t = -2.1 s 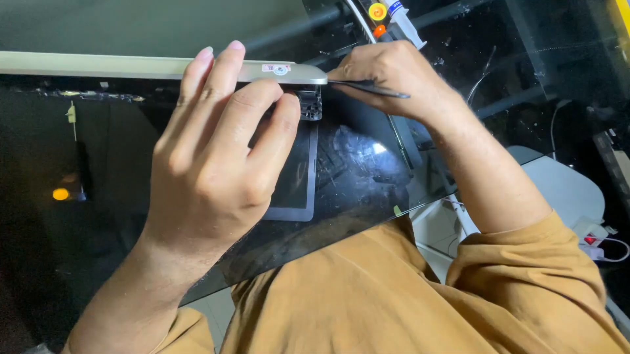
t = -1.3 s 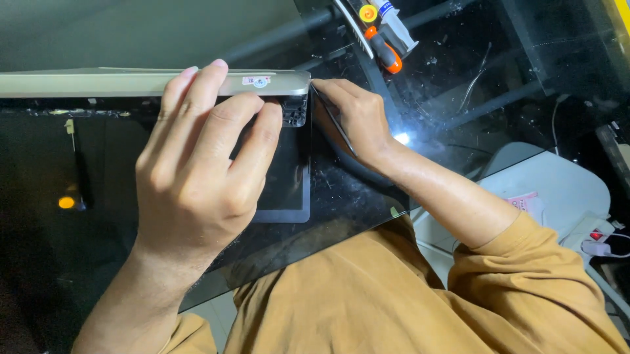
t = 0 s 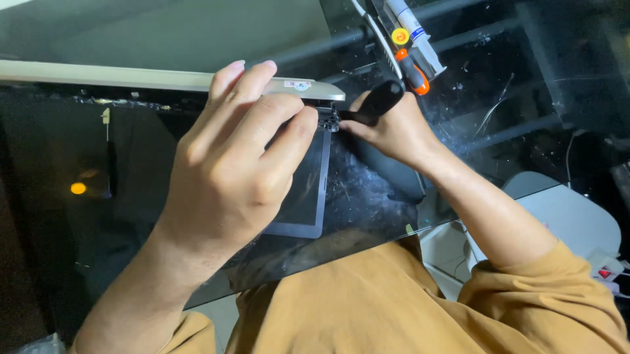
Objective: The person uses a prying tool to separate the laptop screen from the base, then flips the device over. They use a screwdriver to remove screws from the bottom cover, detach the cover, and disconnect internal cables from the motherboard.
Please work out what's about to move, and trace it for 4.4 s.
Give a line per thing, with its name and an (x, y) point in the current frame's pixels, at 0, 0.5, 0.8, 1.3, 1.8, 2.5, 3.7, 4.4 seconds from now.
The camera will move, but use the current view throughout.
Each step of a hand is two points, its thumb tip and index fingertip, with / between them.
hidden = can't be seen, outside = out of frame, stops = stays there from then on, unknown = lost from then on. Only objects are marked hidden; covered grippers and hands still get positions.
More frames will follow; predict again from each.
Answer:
silver and black laptop: (167, 113) (151, 91) (170, 83) (235, 103) (235, 99) (211, 96) (166, 83) (166, 86)
black plastic scraper: (372, 106) (357, 121) (362, 123) (362, 123) (358, 115) (364, 113) (316, 147) (316, 147)
left hand: (287, 97)/(299, 117) (269, 68)/(288, 105) (274, 71)/(295, 104) unknown
right hand: (343, 129)/(359, 117) (353, 148)/(387, 123) (298, 231)/(305, 164) (293, 226)/(298, 166) (350, 148)/(370, 114) (375, 131)/(381, 130) (389, 29)/outside (388, 33)/(390, 2)

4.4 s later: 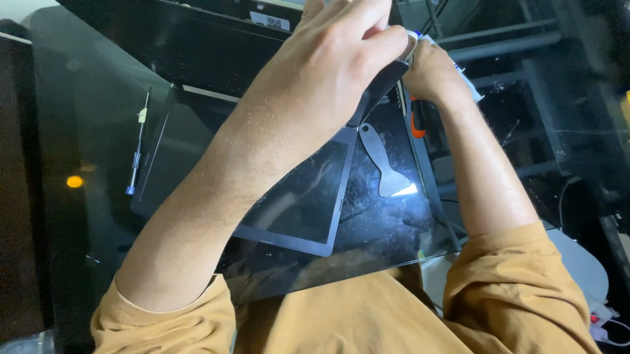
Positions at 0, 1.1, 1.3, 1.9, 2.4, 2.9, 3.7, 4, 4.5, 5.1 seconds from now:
silver and black laptop: (246, 103) (270, 104) (266, 107) (263, 110) (263, 112) (254, 109) (262, 110) (261, 109) (261, 113) (268, 118)
metal pry tool with yellow tip and roller: hidden (376, 143) (373, 137) (373, 135) (373, 131) (370, 123) (380, 113) (364, 123) (420, 108) (390, 112)
left hand: (373, 48)/(375, 64) (351, 47)/(377, 50) (360, 50)/(384, 50) (363, 48)/(386, 50) (375, 38)/(378, 58) (370, 52)/(363, 73) (360, 45)/(360, 69) (363, 57)/(366, 72) (371, 49)/(362, 68) (364, 68)/(363, 73)
right hand: (414, 76)/(417, 50) (375, 149)/(383, 151) (372, 143)/(379, 146) (375, 146)/(379, 148) (377, 147)/(377, 143) (376, 143)/(376, 136) (383, 132)/(385, 124) (371, 136)/(375, 139) (400, 101)/(402, 115) (373, 103)/(377, 104)

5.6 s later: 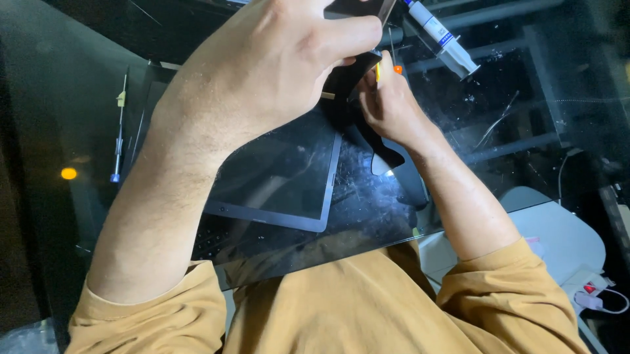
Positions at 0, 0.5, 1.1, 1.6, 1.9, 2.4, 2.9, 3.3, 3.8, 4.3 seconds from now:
silver and black laptop: (246, 98) (249, 100) (264, 97) (311, 95) (281, 53) (217, 54) (224, 52) (127, 56) stops
metal pry tool with yellow tip and roller: (379, 88) (384, 92) (391, 67) outside outside outside outside outside hidden hidden
left hand: (336, 31)/(331, 55) (349, 27)/(340, 29) unknown
right hand: (361, 87)/(366, 83) (367, 79)/(374, 86) (345, 98)/(363, 64) (428, 35)/outside outside outside outside unknown

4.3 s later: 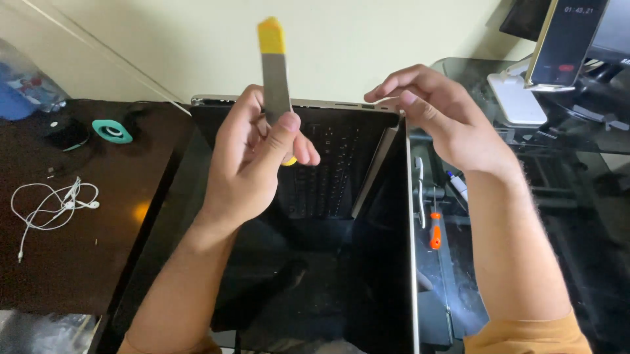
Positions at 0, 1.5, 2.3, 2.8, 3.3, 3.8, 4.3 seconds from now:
silver and black laptop: (345, 182) (356, 185) (357, 181) (358, 185) (356, 187) (352, 191) (353, 204)
metal pry tool with yellow tip and roller: (278, 93) (334, 160) (336, 160) (353, 149) (367, 116) (378, 105) (373, 155)
left hand: (295, 119)/(294, 115) (362, 148)/(359, 137) (362, 148)/(359, 135) (375, 128)/(363, 131) (370, 112)/(377, 108) (376, 115)/(380, 91) (379, 130)/(380, 127)
right hand: (406, 96)/(382, 91) (384, 114)/(358, 102) (392, 115)/(357, 101) (394, 119)/(358, 99) (396, 118)/(360, 106) (396, 115)/(373, 119) (401, 115)/(359, 100)

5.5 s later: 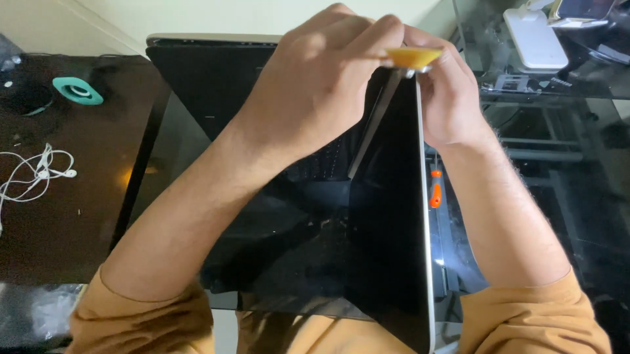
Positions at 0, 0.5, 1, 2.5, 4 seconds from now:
metal pry tool with yellow tip and roller: (404, 56) (403, 20) (348, 67) (363, 86) (33, 63)
left hand: (393, 54)/(397, 38) (394, 28)/(382, 38) (351, 80)/(350, 52) (341, 54)/(342, 70) (110, 84)/(96, 72)
right hand: (410, 55)/(388, 40) (417, 45)/(375, 50) (419, 46)/(362, 34) (408, 55)/(359, 34) (425, 88)/(374, 68)

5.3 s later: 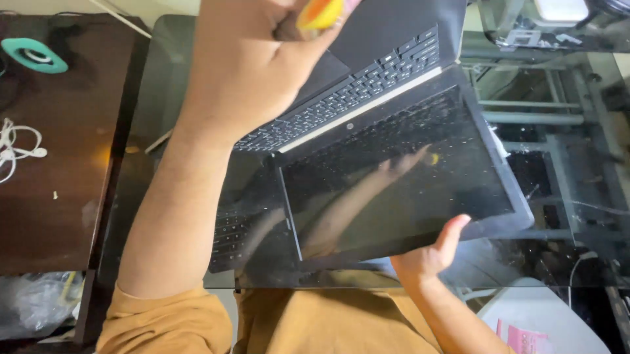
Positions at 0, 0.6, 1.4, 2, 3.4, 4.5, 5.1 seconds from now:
silver and black laptop: (354, 123) (331, 143) (330, 153) (325, 168) (314, 166) (316, 175) (317, 180)
metal pry tool with yellow tip and roller: hidden (394, 76) (378, 91) (383, 124) (398, 197) (164, 197) (193, 215)
right hand: (464, 221)/(433, 186) (401, 219)/(371, 220) (368, 239)/(314, 271) (407, 164)/(475, 130) (420, 203)/(441, 198) (430, 207)/(449, 220) (425, 202)/(446, 208)

